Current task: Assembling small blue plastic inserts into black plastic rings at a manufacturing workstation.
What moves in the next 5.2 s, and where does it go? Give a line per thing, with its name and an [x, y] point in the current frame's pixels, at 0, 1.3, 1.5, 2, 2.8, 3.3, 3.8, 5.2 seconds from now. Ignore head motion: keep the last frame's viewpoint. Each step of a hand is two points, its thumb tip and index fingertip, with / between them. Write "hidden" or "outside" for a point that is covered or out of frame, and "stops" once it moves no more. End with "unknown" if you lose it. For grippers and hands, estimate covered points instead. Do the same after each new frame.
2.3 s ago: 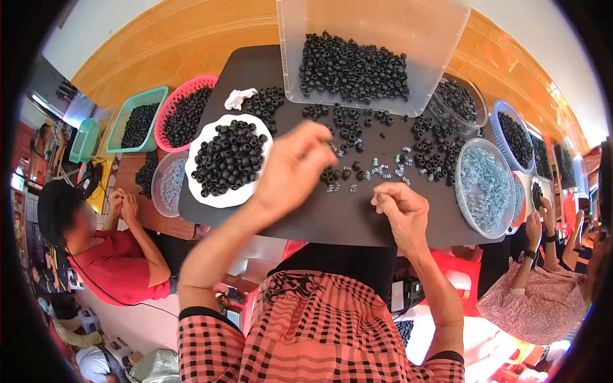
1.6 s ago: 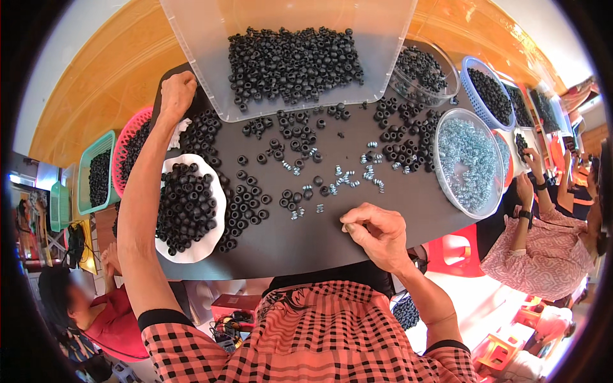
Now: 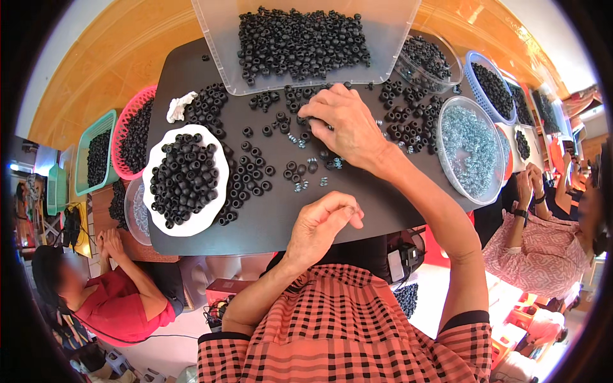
black plastic ring: [303, 121] [344, 188] [345, 187] [347, 189] [349, 194] [350, 193] [351, 206] [343, 197]
left hand: [348, 208]/[358, 211] [340, 193]/[344, 179] [340, 193]/[344, 182] [344, 196]/[347, 186] [346, 201]/[350, 192] [345, 200]/[349, 191] [347, 211]/[349, 204] [338, 200]/[345, 193]
right hand: [316, 127]/[308, 119] [357, 186]/[350, 180] [358, 190]/[355, 184] [358, 194]/[358, 188] [360, 199]/[363, 194] [362, 199]/[361, 194] [361, 209]/[362, 203] [344, 132]/[343, 126]

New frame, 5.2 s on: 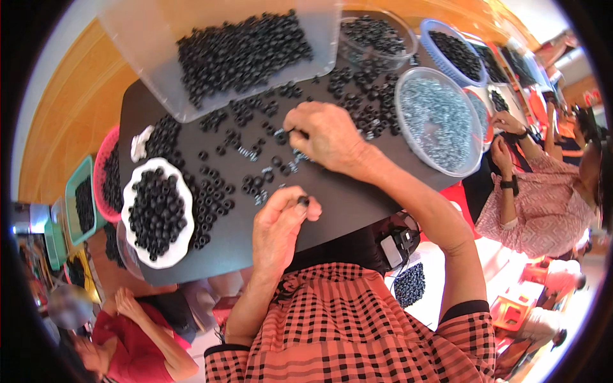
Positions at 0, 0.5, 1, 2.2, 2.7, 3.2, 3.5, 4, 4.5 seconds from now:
black plastic ring: [304, 201] [318, 201] [322, 200] [317, 202] [317, 202] [318, 202] [317, 203] [319, 202] [319, 197]
left hand: [299, 205]/[306, 196] [316, 204]/[320, 194] [318, 206]/[323, 197] [317, 204]/[318, 197] [317, 205]/[318, 198] [317, 206]/[319, 199] [317, 207]/[318, 198] [317, 206]/[319, 197] [316, 201]/[322, 191]
right hand: [296, 133]/[294, 127] [332, 136]/[331, 130] [323, 89]/[321, 84] [433, 113]/[429, 106] [432, 128]/[429, 124] [428, 134]/[427, 128] [437, 132]/[434, 130] [427, 137]/[425, 131] [344, 192]/[338, 187]

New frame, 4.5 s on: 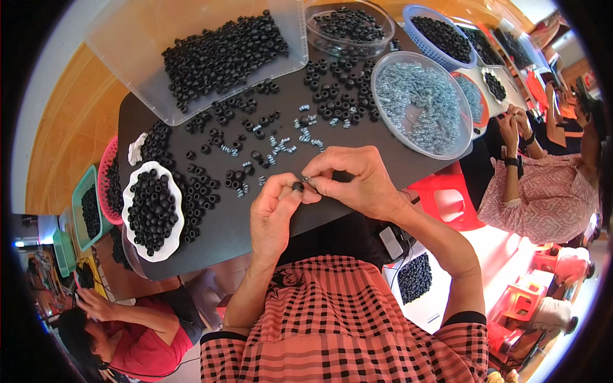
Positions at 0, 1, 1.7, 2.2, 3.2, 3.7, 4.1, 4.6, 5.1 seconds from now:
left hand: [295, 191]/[301, 181] [294, 193]/[302, 188] [287, 191]/[294, 183] [283, 189]/[290, 183] [281, 188]/[294, 179] [282, 187]/[290, 175] stops
right hand: [318, 180]/[312, 175] [287, 130]/[279, 126] [317, 169]/[312, 165] [321, 176]/[319, 170] [301, 184]/[293, 176] [298, 184]/[289, 174] [297, 186]/[284, 167] [294, 185]/[284, 169] [292, 188]/[284, 169]

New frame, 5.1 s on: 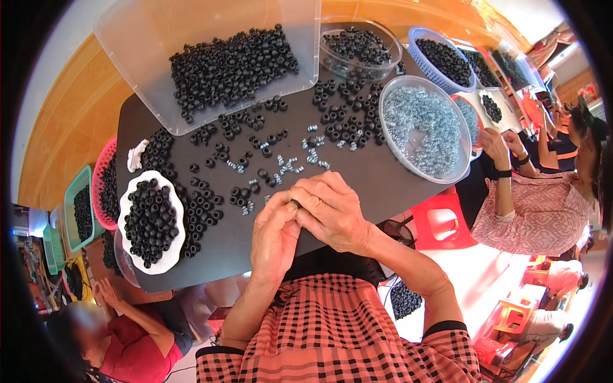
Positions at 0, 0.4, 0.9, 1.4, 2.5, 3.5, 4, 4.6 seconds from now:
black plastic ring: [295, 204] [364, 35] hidden hidden hidden hidden hidden hidden
left hand: [286, 205]/[297, 195] [289, 201]/[304, 191] [291, 204]/[307, 196] [294, 205]/[307, 196] [287, 209]/[306, 200] [286, 214]/[296, 206] [286, 214]/[292, 206] [292, 213]/[299, 206]
right hand: [299, 208]/[294, 190] [365, 43]/[365, 32] [295, 104]/[286, 98] [288, 122]/[273, 105] [305, 211]/[295, 197] [401, 166]/[395, 158] [433, 141]/[426, 133] [414, 139]/[410, 132]

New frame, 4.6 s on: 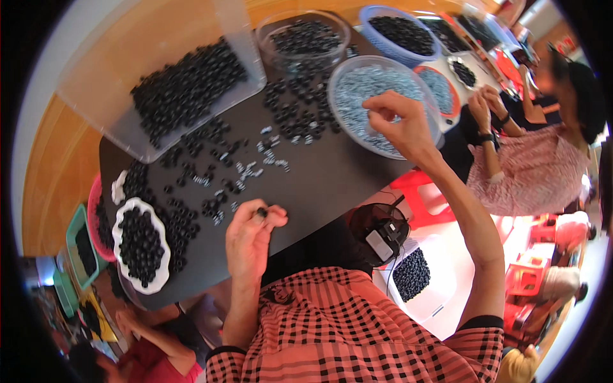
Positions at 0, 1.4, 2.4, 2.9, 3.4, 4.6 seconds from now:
right hand: [372, 119]/[366, 112] [255, 144]/[246, 139] [294, 192]/[283, 182] [293, 197]/[284, 191] [277, 200]/[266, 195] [273, 212]/[255, 194]

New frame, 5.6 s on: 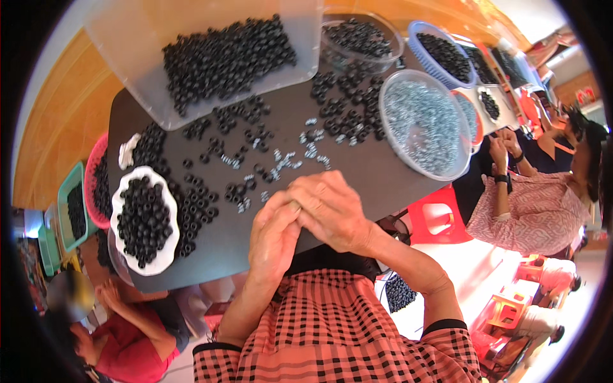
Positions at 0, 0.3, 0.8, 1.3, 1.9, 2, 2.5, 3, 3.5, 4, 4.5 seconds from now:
black plastic ring: [297, 205] [353, 70] hidden hidden hidden hidden hidden hidden hidden hidden hidden
black plastic ring: hidden hidden hidden [282, 156] [305, 200] [307, 205] [307, 209] stops
left hand: [290, 203]/[301, 194] [285, 199]/[304, 191] [285, 199]/[307, 195] [290, 203]/[296, 193] [304, 206]/[305, 191] [305, 209]/[305, 193] [306, 212]/[310, 203] [302, 212]/[307, 201] stops
right hand: [301, 210]/[294, 189] [349, 80]/[350, 64] [286, 125]/[275, 113] [293, 162]/[286, 152] [324, 208]/[324, 203] [321, 211]/[322, 206] [425, 151]/[422, 145] [436, 143]/[427, 140] [434, 143]/[425, 142] [441, 137]/[431, 136] [438, 145]/[428, 145]

